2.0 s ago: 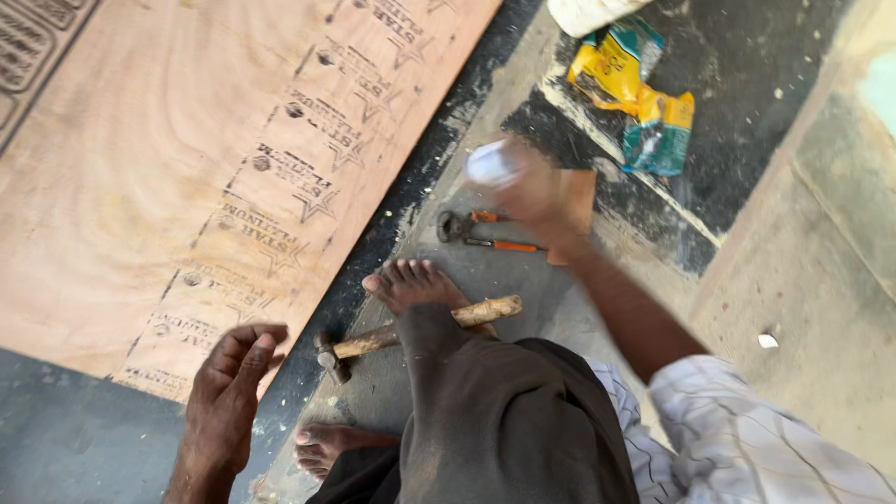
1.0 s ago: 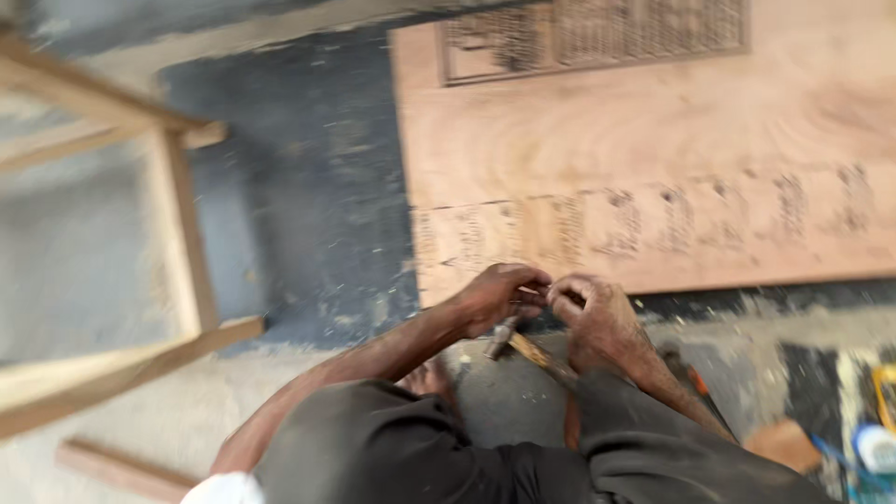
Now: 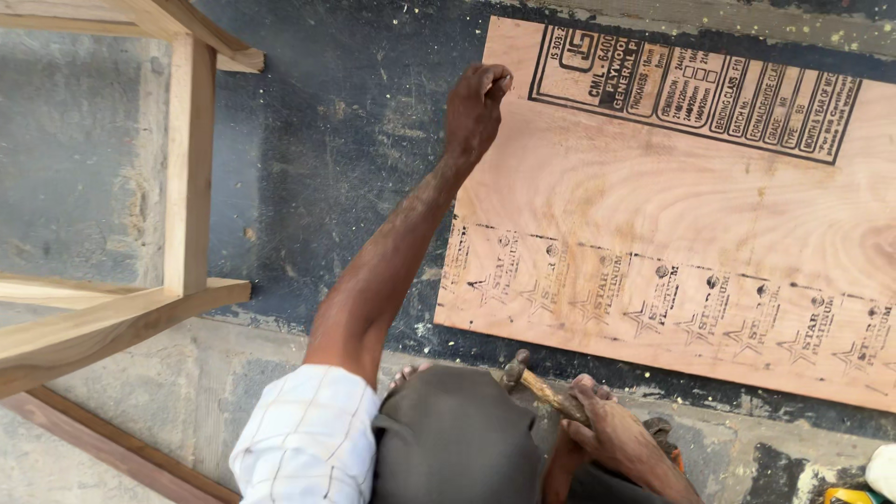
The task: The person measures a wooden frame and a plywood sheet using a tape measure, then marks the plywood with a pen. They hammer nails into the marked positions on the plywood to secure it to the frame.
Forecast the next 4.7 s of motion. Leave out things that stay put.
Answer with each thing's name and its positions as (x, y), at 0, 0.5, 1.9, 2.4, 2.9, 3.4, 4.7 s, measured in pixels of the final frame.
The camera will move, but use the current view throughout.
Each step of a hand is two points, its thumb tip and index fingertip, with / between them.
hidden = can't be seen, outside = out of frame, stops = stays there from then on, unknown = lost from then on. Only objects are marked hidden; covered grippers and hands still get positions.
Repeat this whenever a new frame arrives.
wooden-handled ball-peen hammer: (549, 393) (617, 235) (573, 67) (544, 96) (549, 110) (584, 191) (524, 404)
small metal nail: (497, 81) (504, 89) (514, 81) hidden hidden hidden (438, 285)
left hand: (505, 78)/(504, 78) (514, 80)/(513, 79) (516, 80)/(518, 75) (489, 86)/(492, 85) (496, 103)/(498, 98) (497, 100)/(495, 95) (435, 292)/(435, 282)
right hand: (567, 425)/(571, 400) (628, 281)/(647, 256) (579, 123)/(593, 78) (554, 162)/(552, 116) (541, 167)/(544, 115) (568, 242)/(583, 199) (523, 433)/(529, 393)

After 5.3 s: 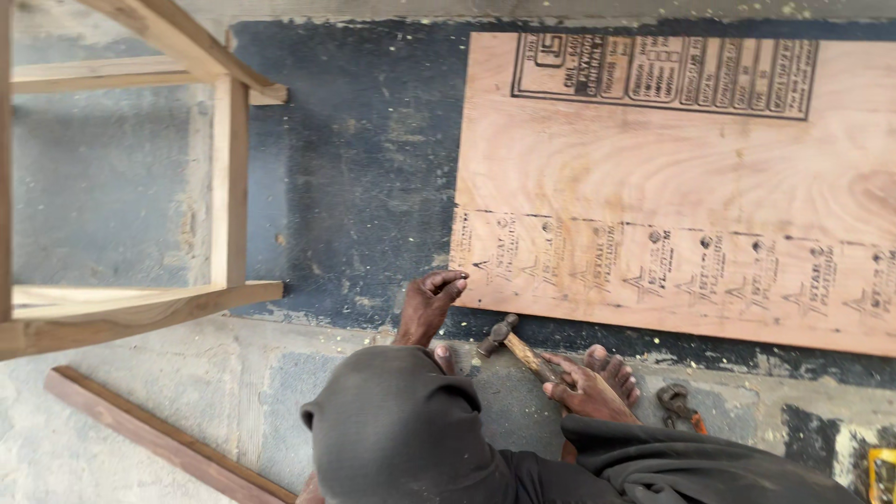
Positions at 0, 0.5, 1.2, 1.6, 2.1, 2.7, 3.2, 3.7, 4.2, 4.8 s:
wooden-handled ball-peen hammer: (528, 357) (530, 337) (531, 339) (533, 341) (531, 346) (556, 351) (587, 313) (560, 294) (522, 287) (518, 272)
small metal nail: (462, 279) (472, 265) (467, 266) (469, 267) (467, 271) (482, 262) (483, 262) (484, 262) hidden hidden
left hand: (463, 284)/(465, 278) (470, 274)/(471, 267) (468, 272)/(467, 269) (471, 273)/(471, 268) (470, 277)/(470, 272) (474, 270)/(473, 266) (481, 268)/(479, 261) (482, 269)/(480, 260) (481, 270)/(481, 259) (483, 258)/(482, 250)
right hand: (549, 391)/(543, 359) (546, 365)/(540, 336) (546, 366)/(546, 341) (548, 369)/(548, 341) (551, 377)/(548, 347) (575, 386)/(577, 350) (593, 348)/(604, 312) (573, 331)/(578, 288) (553, 318)/(541, 284) (548, 303)/(540, 267)

